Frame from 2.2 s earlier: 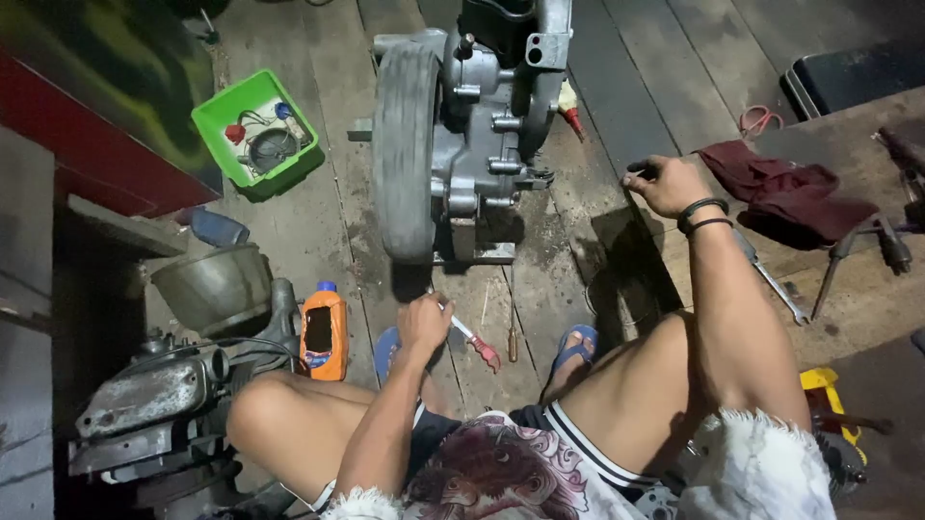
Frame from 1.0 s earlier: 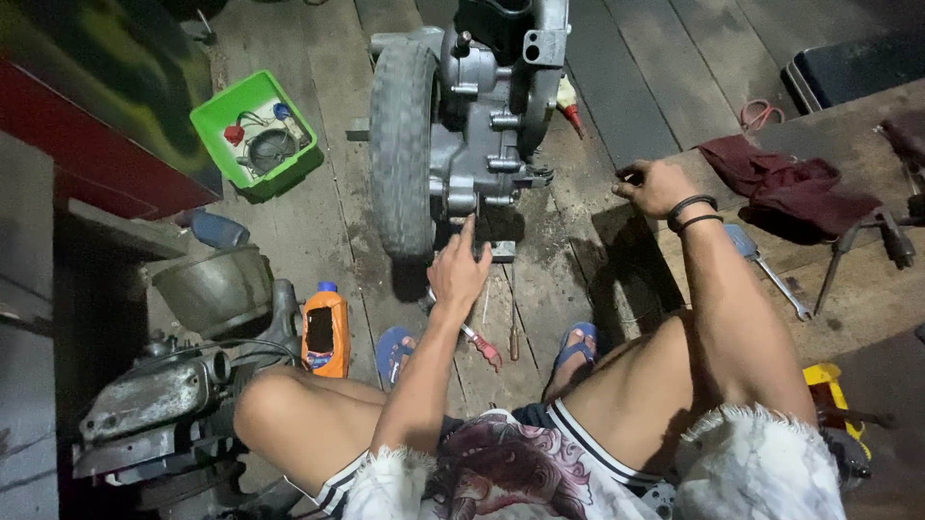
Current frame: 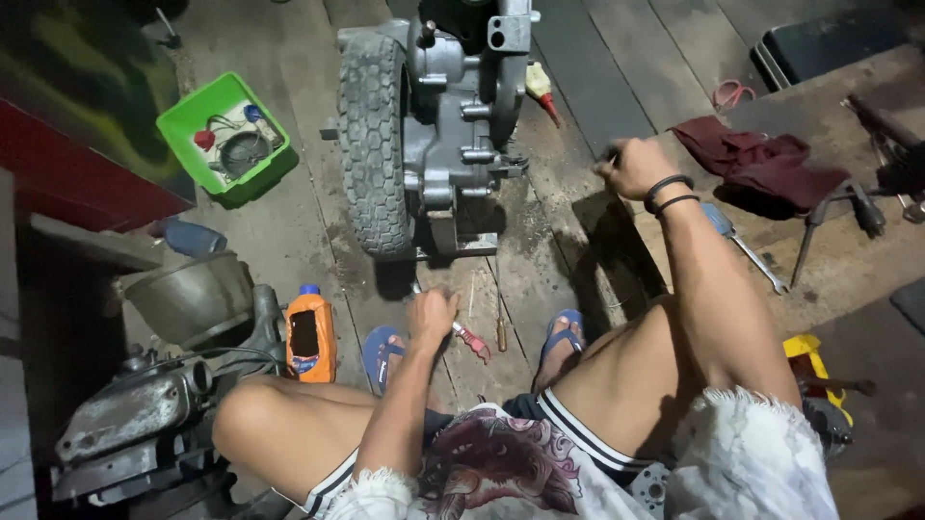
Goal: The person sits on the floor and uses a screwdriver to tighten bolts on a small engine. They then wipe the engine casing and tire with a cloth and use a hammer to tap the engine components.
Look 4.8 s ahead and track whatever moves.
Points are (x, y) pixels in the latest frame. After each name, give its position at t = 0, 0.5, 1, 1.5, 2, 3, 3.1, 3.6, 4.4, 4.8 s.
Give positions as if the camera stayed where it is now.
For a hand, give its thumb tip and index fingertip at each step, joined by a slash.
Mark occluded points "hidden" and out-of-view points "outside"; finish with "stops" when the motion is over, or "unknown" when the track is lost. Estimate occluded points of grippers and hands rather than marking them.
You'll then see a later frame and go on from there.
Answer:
scooter wheel with grey treaded tire: (374, 147) (374, 147) (374, 147) (374, 147) (374, 147) (374, 147) (374, 147) (374, 147) (358, 126) (354, 118)
coiled thin wire cable: hidden hidden (606, 267) (606, 267) (583, 278) (529, 254) (531, 252) (534, 220) (590, 220) (597, 210)
left hand: (455, 298)/(450, 297) (531, 300)/(523, 292) (531, 323)/(525, 312) (527, 328)/(517, 327) (510, 326)/(500, 310) (512, 251)/(509, 256) (535, 280)/(541, 275) (576, 300)/(571, 278) (398, 128)/(367, 83) (394, 111)/(365, 70)
right hand: (606, 167)/(608, 165) (755, 238)/(755, 233) (770, 281)/(788, 284) (590, 286)/(598, 289) (610, 295)/(608, 308) (534, 245)/(536, 247) (574, 200)/(566, 203) (601, 137)/(593, 114) (536, 168)/(535, 162) (536, 170)/(537, 167)

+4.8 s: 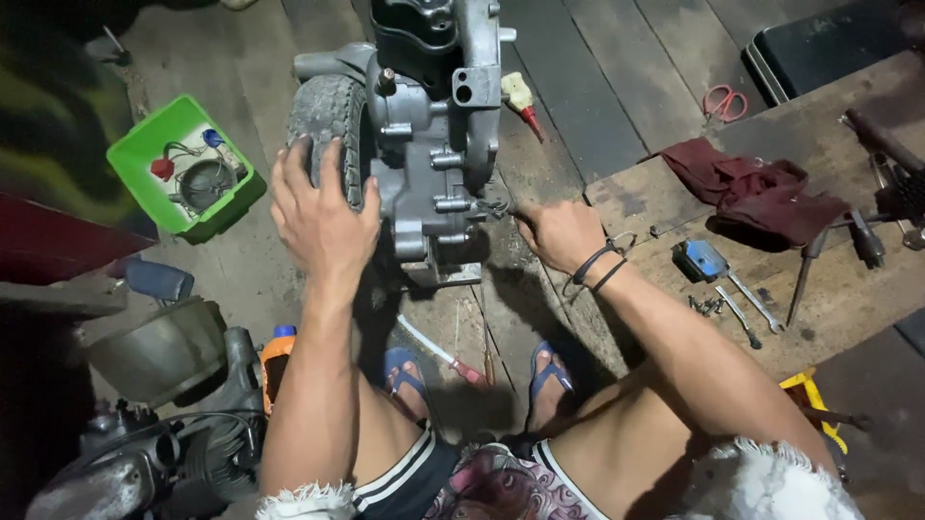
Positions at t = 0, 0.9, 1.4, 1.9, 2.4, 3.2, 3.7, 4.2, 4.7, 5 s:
coiled thin wire cable: (593, 269) (557, 301) (583, 265) (611, 254) (609, 255) (585, 298) (602, 311) (612, 341) (572, 317) (572, 317)
left hand: (373, 182)/(339, 144) (376, 178)/(342, 140) (376, 180)/(343, 141) (374, 180)/(341, 141) (376, 179)/(342, 142) (367, 194)/(332, 141) (367, 220)/(333, 185) (359, 241)/(310, 200) (351, 250)/(300, 205) (353, 245)/(301, 199)
right hand: (527, 224)/(529, 218) (518, 221)/(520, 223) (518, 217)/(522, 214) (523, 217)/(517, 213) (519, 219)/(527, 220) (577, 234)/(577, 232) (598, 265)/(599, 274) (570, 316)/(572, 318) (496, 340)/(504, 333) (488, 351)/(501, 355)

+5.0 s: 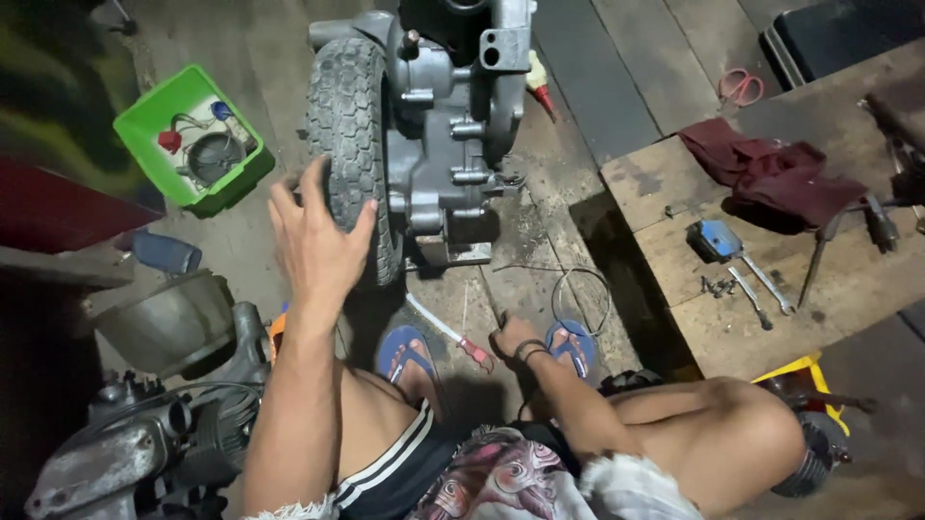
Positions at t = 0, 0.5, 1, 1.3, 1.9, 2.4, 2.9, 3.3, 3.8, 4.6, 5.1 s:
screwdriver with amber handle: (502, 329) (639, 194) (568, 153) (574, 168) (576, 182) (571, 184) (565, 183) (569, 172) (567, 166) stops
left hand: (374, 211)/(324, 160) (388, 155)/(323, 101) (388, 149)/(326, 97) (389, 150)/(330, 99) (388, 144)/(331, 95) (389, 147)/(329, 96) (390, 193)/(317, 135) (396, 178)/(311, 124) (384, 173)/(307, 122) stops
right hand: (495, 330)/(508, 334) (626, 197)/(632, 202) (573, 154)/(583, 165) (571, 174)/(577, 178) (562, 182)/(557, 177) (559, 188)/(556, 185) (565, 192)/(557, 182) (570, 183)/(561, 173) (562, 172)/(554, 166) (548, 175)/(570, 190) (549, 171)/(571, 180)

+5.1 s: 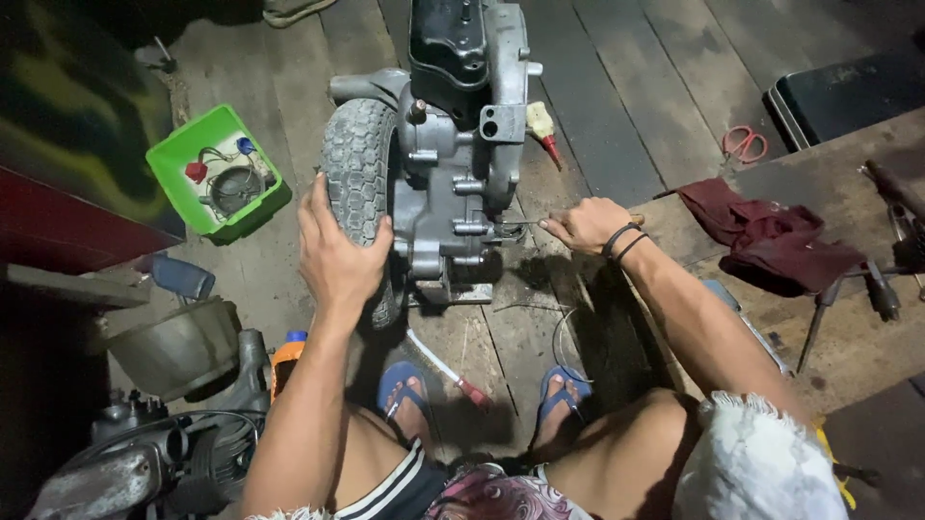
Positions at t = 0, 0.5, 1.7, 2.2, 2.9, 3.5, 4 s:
screwdriver with amber handle: (561, 221) (556, 216) (583, 199) (571, 239) (583, 226) (567, 231) (573, 238)
left hand: (387, 221)/(319, 173) (388, 218)/(321, 169) (386, 224)/(320, 174) (392, 227)/(326, 178) (394, 233)/(330, 185) (393, 254)/(334, 214) (400, 288)/(338, 255)
right hand: (549, 223)/(571, 232) (543, 223)/(564, 217) (580, 203)/(598, 210) (565, 244)/(570, 239) (583, 233)/(589, 230) (567, 239)/(575, 235) (563, 239)/(571, 234)

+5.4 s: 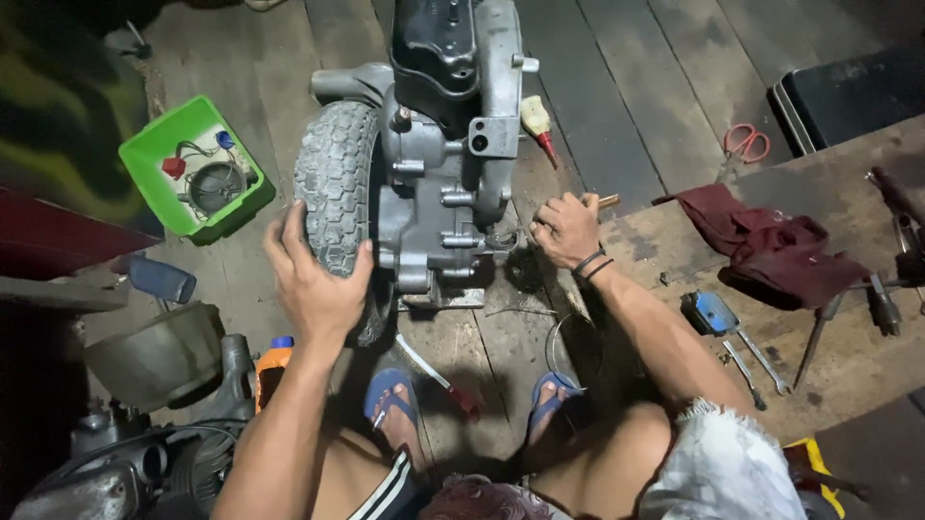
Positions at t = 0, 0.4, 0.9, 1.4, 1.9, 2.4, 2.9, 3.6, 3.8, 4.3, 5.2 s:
scooter wheel with grey treaded tire: (341, 217) (345, 224) (347, 224) (342, 225) (346, 223) (345, 222) (348, 225) (349, 209) (351, 207) (351, 208) (350, 246)
screwdriver with amber handle: (561, 217) (562, 225) (563, 222) (563, 218) (565, 217) (564, 216) (555, 196) (541, 191) (542, 194) (571, 189) (577, 325)
left hand: (372, 247)/(300, 202) (373, 243)/(300, 194) (369, 246)/(302, 198) (366, 252)/(295, 208) (368, 246)/(296, 202) (370, 255)/(300, 215) (373, 226)/(304, 176) (369, 200)/(307, 148) (373, 202)/(309, 152) (367, 219)/(317, 175) (497, 295)/(492, 276)
right hand: (528, 222)/(546, 225) (526, 226)/(543, 228) (524, 224)/(543, 227) (524, 218)/(544, 223) (524, 217)/(543, 221) (524, 217)/(542, 221) (513, 205)/(535, 205) (512, 212)/(534, 204) (512, 219)/(531, 208) (549, 207)/(554, 196) (596, 352)/(597, 331)

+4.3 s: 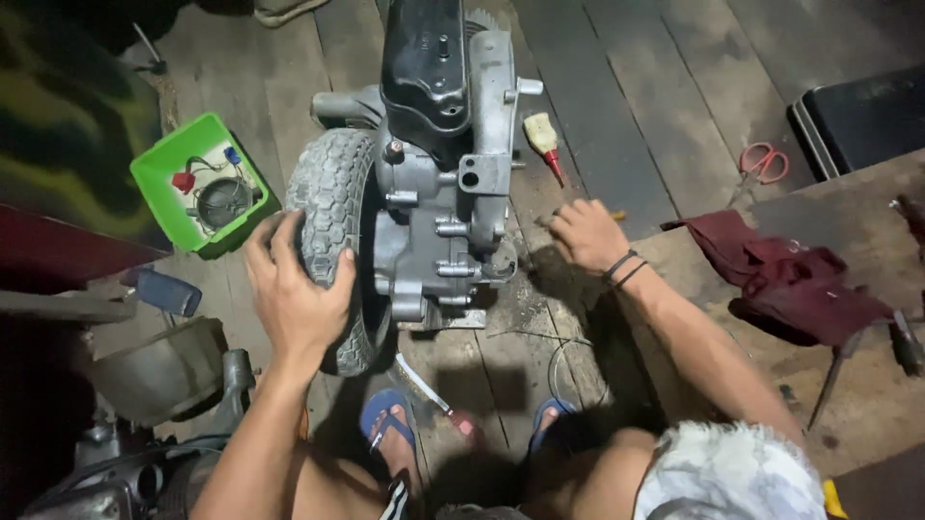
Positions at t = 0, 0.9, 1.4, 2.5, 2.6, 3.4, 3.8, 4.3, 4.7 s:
scooter wheel with grey treaded tire: (334, 248) (330, 288) stops
screwdriver with amber handle: (575, 220) (570, 372) (535, 379) (468, 320) (469, 320) (472, 315) (472, 310) (464, 309) (453, 307)
left hand: (353, 257)/(301, 213) (486, 338)/(483, 316) (544, 386)/(530, 354) (471, 337)/(459, 330) (471, 338)/(457, 331) (464, 352)/(451, 326) (464, 332)/(456, 324) (453, 330)/(449, 316) (435, 324)/(435, 307)
right hand: (551, 237)/(557, 226) (589, 404)/(592, 380) (532, 424)/(540, 386) (525, 362)/(535, 337) (535, 338)/(548, 318) (479, 334)/(486, 320) (477, 329)/(486, 311) (474, 321)/(476, 303) (462, 314)/(472, 305)

